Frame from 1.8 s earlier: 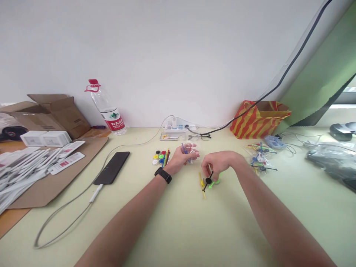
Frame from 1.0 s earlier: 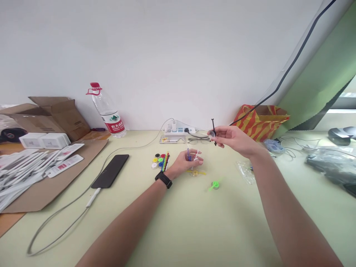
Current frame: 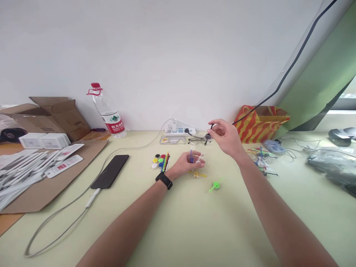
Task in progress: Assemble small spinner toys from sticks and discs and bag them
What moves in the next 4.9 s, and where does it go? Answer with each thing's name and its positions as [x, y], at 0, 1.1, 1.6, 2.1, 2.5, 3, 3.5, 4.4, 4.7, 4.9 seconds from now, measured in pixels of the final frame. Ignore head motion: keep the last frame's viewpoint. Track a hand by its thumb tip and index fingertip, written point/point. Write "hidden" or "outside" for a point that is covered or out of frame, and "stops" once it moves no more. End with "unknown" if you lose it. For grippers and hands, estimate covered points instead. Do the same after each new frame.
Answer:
clear zip bag: [194, 159] [191, 153] [192, 154] [194, 157] [196, 158] [194, 156] [196, 157] [198, 158] [192, 153] [192, 152]
black spinner toy: [208, 136] hidden hidden [204, 161] [202, 159] [200, 156] [202, 157] [203, 157] [198, 152] [197, 151]
yellow spinner toy: [196, 174] hidden [195, 169] [200, 160] [207, 165] [213, 178] [209, 137] [193, 160] [187, 155] [186, 154]
left hand: [205, 167]/[202, 157] [198, 158]/[196, 150] [202, 164]/[202, 153] [204, 165]/[206, 157] [204, 164]/[204, 156] [202, 162]/[201, 153] [205, 167]/[204, 156] [206, 168]/[203, 159] [201, 158]/[199, 152] [199, 157]/[198, 151]
right hand: [208, 130]/[209, 126] [196, 177]/[193, 174] [199, 174]/[198, 175] [201, 150]/[203, 153] [214, 163]/[213, 162] [219, 182]/[218, 177] [216, 142]/[217, 145] [200, 141]/[200, 143] [221, 168]/[219, 166] [228, 188]/[223, 180]

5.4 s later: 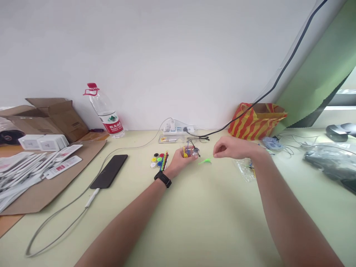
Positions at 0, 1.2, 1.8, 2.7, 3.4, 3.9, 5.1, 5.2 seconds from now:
black spinner toy: [196, 151] [200, 157] [201, 153] [201, 153] [199, 153] [197, 154] stops
yellow spinner toy: [185, 154] [191, 159] [190, 157] [188, 153] [185, 154] [184, 153] stops
green spinner toy: [207, 161] [201, 152] [201, 150] [201, 150] [199, 150] [198, 150] [198, 146] [198, 147]
left hand: [200, 157]/[196, 148] [203, 164]/[201, 155] [201, 155]/[202, 153] [192, 138]/[194, 138] [184, 135]/[188, 134] [190, 136]/[189, 133] [184, 133]/[186, 133] [183, 133]/[186, 132]
right hand: [216, 158]/[219, 160] [208, 135]/[208, 137] [208, 135]/[208, 130] [203, 137]/[202, 135] [210, 137]/[204, 137] [203, 135]/[202, 136] [206, 132]/[201, 133] [206, 131]/[201, 132]

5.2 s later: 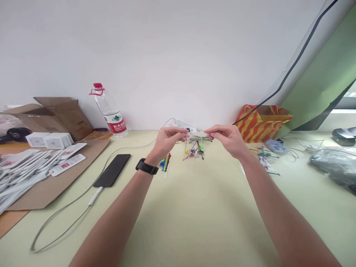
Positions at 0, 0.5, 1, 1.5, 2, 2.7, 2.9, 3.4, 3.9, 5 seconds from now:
left hand: [187, 134]/[189, 133] [189, 133]/[190, 131] [186, 134]/[190, 133] [190, 135]/[189, 135] [187, 134]/[189, 134] [192, 133]/[189, 134] [191, 133]/[189, 133] [195, 138]/[192, 136] [198, 138]/[199, 140] [193, 134]/[192, 133]
right hand: [210, 133]/[205, 134] [207, 135]/[207, 133] [209, 133]/[207, 132] [205, 134]/[204, 133] [211, 132]/[207, 133] [205, 131]/[204, 131] [206, 131]/[203, 130] [208, 131]/[205, 134] [201, 141]/[201, 143] [209, 132]/[204, 128]

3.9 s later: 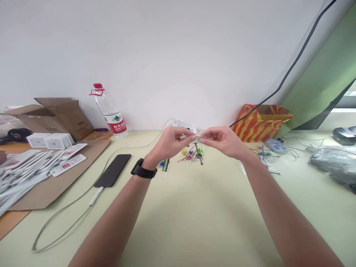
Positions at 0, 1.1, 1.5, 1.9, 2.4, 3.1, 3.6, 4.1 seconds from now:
clear zip bag: [193, 150] [199, 147] [196, 147] [195, 148] [198, 148] [214, 150] [229, 150] [247, 149]
black spinner toy: [199, 156] [207, 151] [204, 153] [203, 152] [205, 154] [221, 154] hidden hidden
yellow spinner toy: [184, 153] [188, 150] [185, 149] [184, 147] [189, 149] [207, 151] hidden hidden
green spinner toy: [200, 151] [205, 145] [203, 144] [203, 144] [205, 148] [220, 150] hidden hidden
left hand: [198, 138]/[199, 140] [193, 134]/[192, 132] [189, 129]/[193, 127] [189, 128]/[190, 129] [198, 135]/[199, 135] [193, 141]/[192, 145] [181, 139]/[180, 142] [175, 160]/[167, 156]
right hand: [201, 141]/[201, 142] [210, 131]/[204, 127] [211, 130]/[205, 124] [212, 131]/[207, 129] [203, 137]/[205, 141] [222, 140]/[223, 142] [224, 158]/[230, 157] [214, 162]/[215, 157]

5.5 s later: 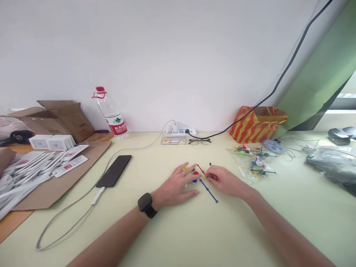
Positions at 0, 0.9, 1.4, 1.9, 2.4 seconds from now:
green stick: hidden [204, 179] [204, 180] [201, 195] [209, 166]
left hand: [197, 194]/[202, 177] [193, 183]/[199, 176] [188, 181]/[195, 176] [188, 177]/[193, 173] [186, 180]/[193, 177]
right hand: [209, 179]/[208, 183] [212, 181]/[212, 181] [208, 179]/[208, 182] [206, 198]/[207, 197] [209, 165]/[210, 171]

